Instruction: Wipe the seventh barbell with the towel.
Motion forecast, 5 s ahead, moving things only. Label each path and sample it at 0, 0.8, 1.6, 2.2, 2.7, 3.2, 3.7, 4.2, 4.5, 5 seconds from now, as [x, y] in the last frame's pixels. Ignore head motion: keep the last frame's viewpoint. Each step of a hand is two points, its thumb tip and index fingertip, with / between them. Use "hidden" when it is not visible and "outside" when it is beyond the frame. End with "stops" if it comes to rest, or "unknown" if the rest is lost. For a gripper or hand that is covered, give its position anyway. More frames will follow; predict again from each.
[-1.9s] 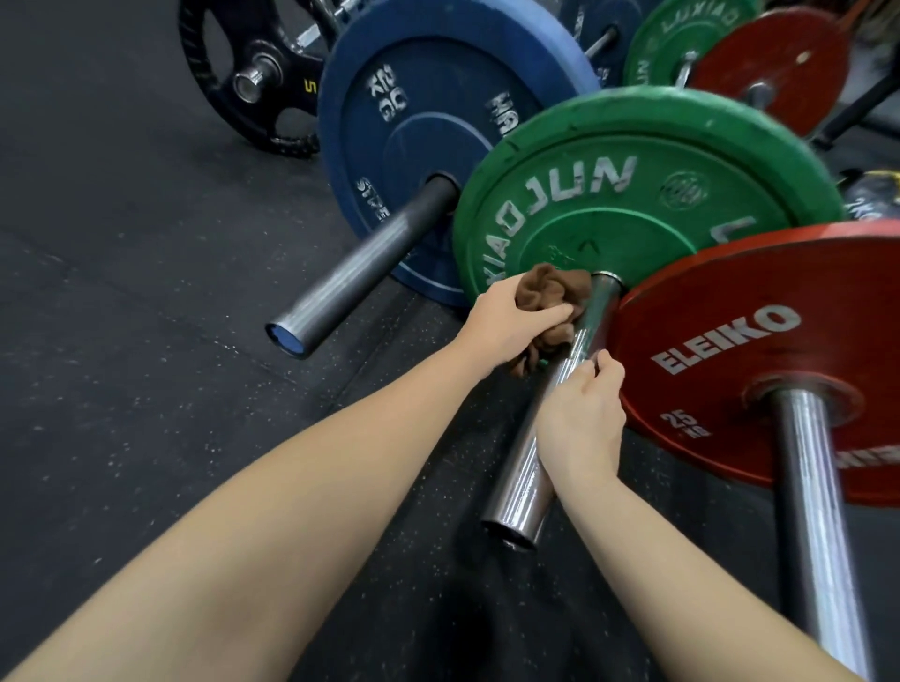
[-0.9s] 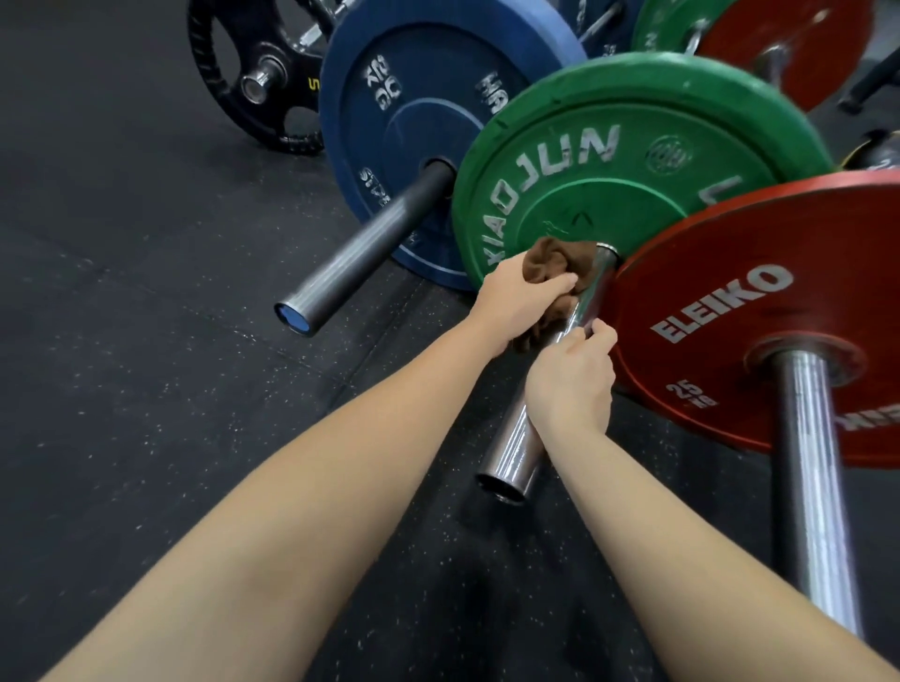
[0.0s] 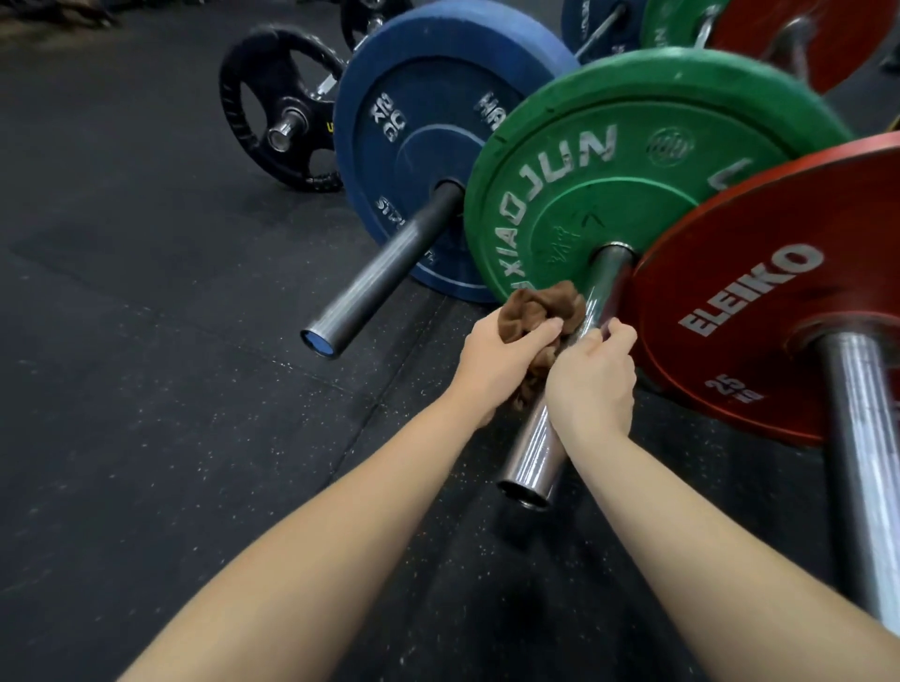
brown towel: [541, 323] [554, 305] [509, 389] [468, 432] [343, 335] [480, 254] [422, 217] [406, 195] [385, 210] [387, 213]
left hand: [561, 323]/[551, 310] [573, 311]/[568, 303] [530, 398]/[528, 383] [478, 430]/[480, 405] [357, 287]/[353, 288] [369, 257]/[366, 254] [355, 237]/[363, 262] [353, 234]/[356, 271] [354, 230]/[356, 268] [326, 248]/[336, 260]
right hand: [607, 331]/[618, 321] [606, 326]/[621, 314] [606, 330]/[618, 318] [590, 333]/[616, 317] [293, 394]/[343, 243] [461, 262]/[471, 219] [442, 240]/[430, 190] [428, 192]/[410, 170] [409, 203]/[380, 193] [405, 219]/[374, 203]

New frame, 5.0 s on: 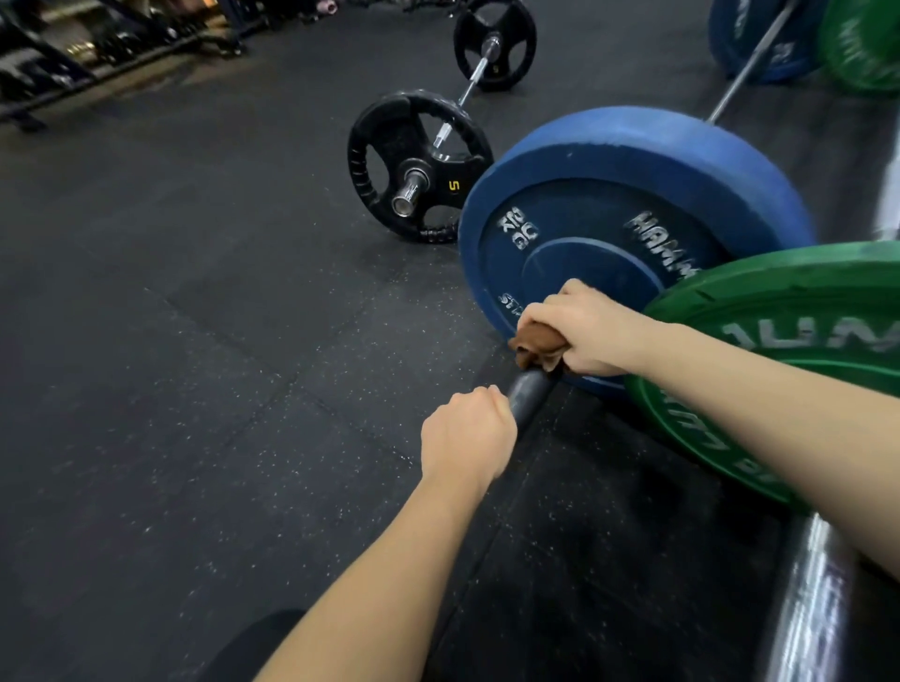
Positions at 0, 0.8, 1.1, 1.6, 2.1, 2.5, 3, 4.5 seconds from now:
brown towel: [539, 345] [535, 351] [544, 361] [548, 367] [544, 359] [530, 382] [515, 420] [572, 386]
left hand: [477, 399]/[487, 411] [469, 401]/[482, 421] [470, 400]/[478, 418] [464, 403]/[478, 422] [431, 450]/[437, 461] [424, 462]/[433, 458] [410, 401]/[457, 444] [486, 393]/[466, 425]
right hand: [560, 353]/[524, 333] [560, 363]/[518, 343] [561, 379]/[528, 346] [566, 379]/[520, 364] [565, 371]/[529, 357] [554, 391]/[506, 375] [521, 443]/[490, 404] [578, 374]/[570, 356]

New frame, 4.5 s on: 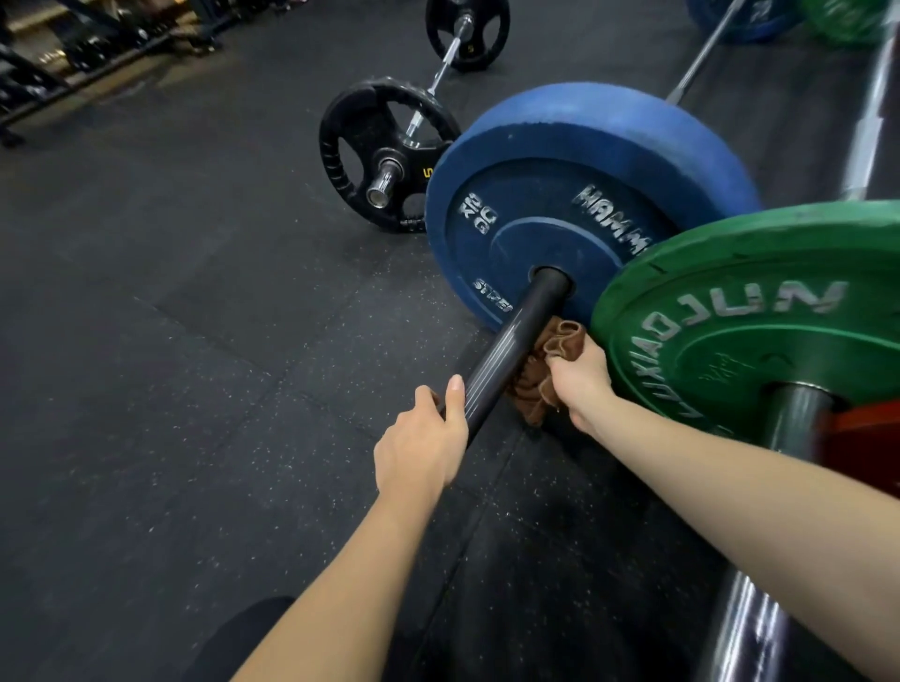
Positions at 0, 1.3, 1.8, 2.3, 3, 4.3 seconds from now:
brown towel: [546, 366] [544, 369] [546, 362] [534, 385] [527, 425] [557, 329]
left hand: [454, 378]/[440, 410] [454, 380]/[443, 416] [454, 381]/[443, 418] [451, 377]/[446, 420] [454, 385]/[454, 407] [436, 387]/[441, 384]
right hand: [551, 353]/[542, 337] [531, 358]/[533, 332] [533, 352]/[547, 325] [523, 380]/[537, 344] [510, 420]/[524, 379] [563, 347]/[573, 314]

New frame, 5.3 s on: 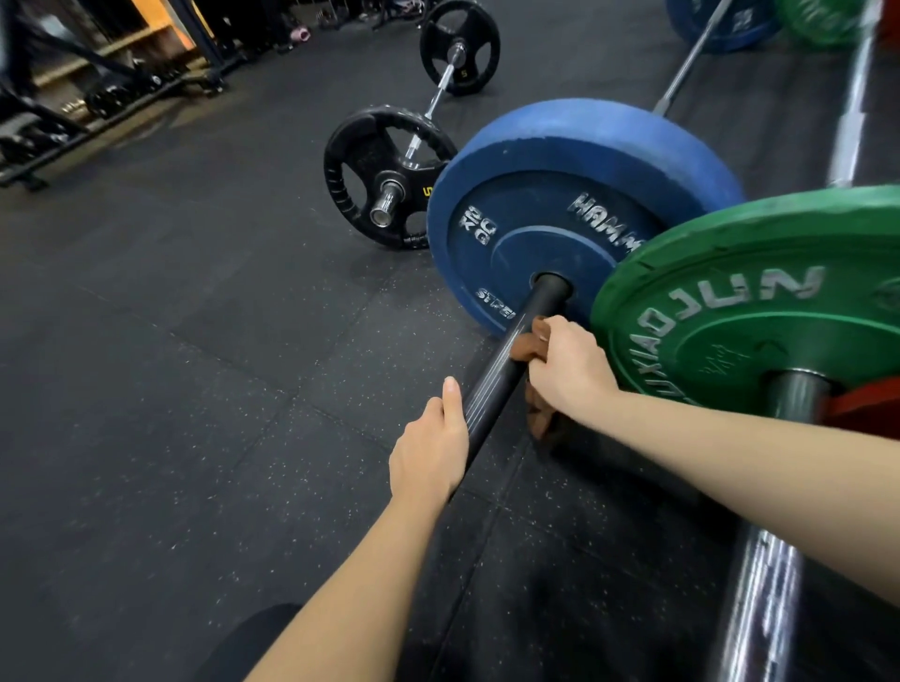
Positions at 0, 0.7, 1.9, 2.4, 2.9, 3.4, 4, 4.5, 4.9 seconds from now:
brown towel: [534, 363] [535, 341] [476, 488] [478, 513] [446, 351] [484, 290] [525, 290] [543, 289] [522, 314]
left hand: [441, 391]/[447, 391] [444, 388]/[459, 413] [420, 370]/[472, 407] [421, 369]/[461, 373] [439, 356]/[449, 348] [471, 304]/[474, 280] [528, 300]/[533, 289] [538, 299]/[548, 282] [517, 326]/[534, 304]
right hand: [543, 358]/[542, 326] [549, 348]/[546, 340] [476, 487]/[469, 442] [472, 515]/[461, 477] [432, 322]/[444, 304] [483, 369]/[533, 303] [477, 366]/[547, 311] [491, 372]/[563, 315] [493, 379]/[563, 316]

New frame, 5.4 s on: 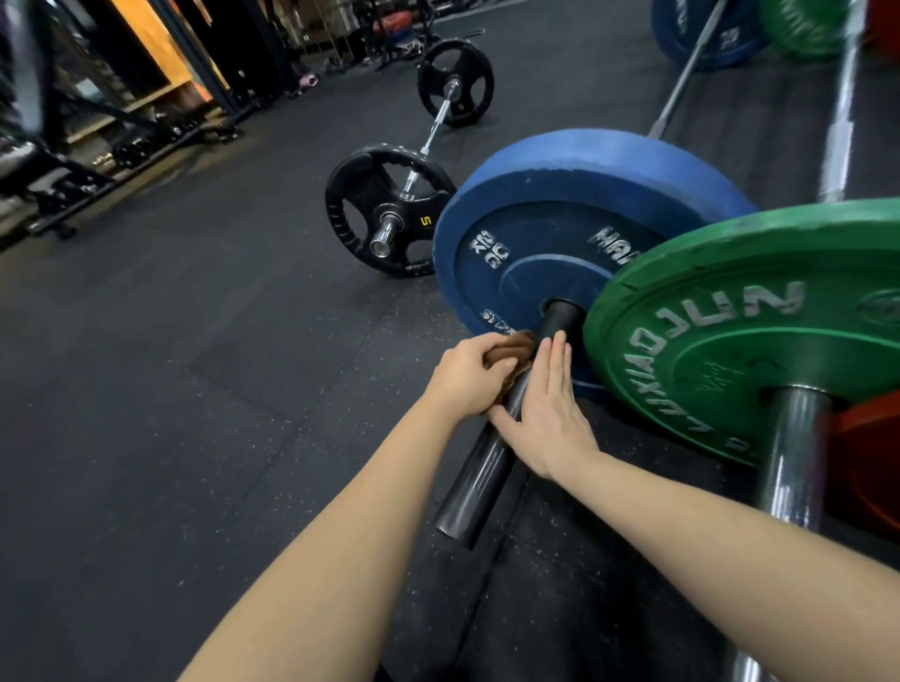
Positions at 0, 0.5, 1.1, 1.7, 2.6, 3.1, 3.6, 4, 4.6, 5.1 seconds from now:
brown towel: [512, 353] [495, 375] [491, 374] [458, 434] [405, 428] hidden hidden hidden hidden hidden
left hand: [509, 362]/[520, 343] [487, 389]/[507, 369] [489, 387]/[502, 370] [452, 443]/[462, 437] [326, 331]/[345, 404] unknown
right hand: [488, 406]/[555, 341] [485, 405]/[550, 340] [486, 408]/[546, 341] [486, 408]/[546, 341] [675, 241]/[695, 256] unknown

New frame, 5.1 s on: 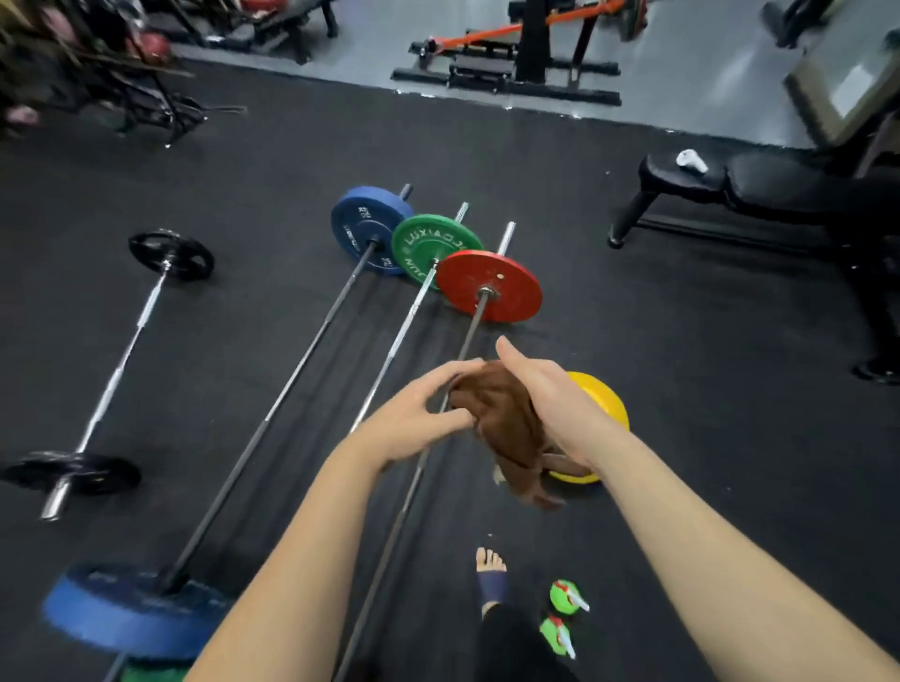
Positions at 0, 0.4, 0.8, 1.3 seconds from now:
brown towel: [506, 419] [487, 253] [447, 222] [450, 236]
left hand: [472, 421]/[489, 374] [458, 262]/[466, 241] [412, 200]/[418, 187] [417, 239]/[420, 229]
right hand: [497, 344]/[471, 387] [476, 255]/[476, 242] [459, 264]/[454, 236] [479, 250]/[481, 236]

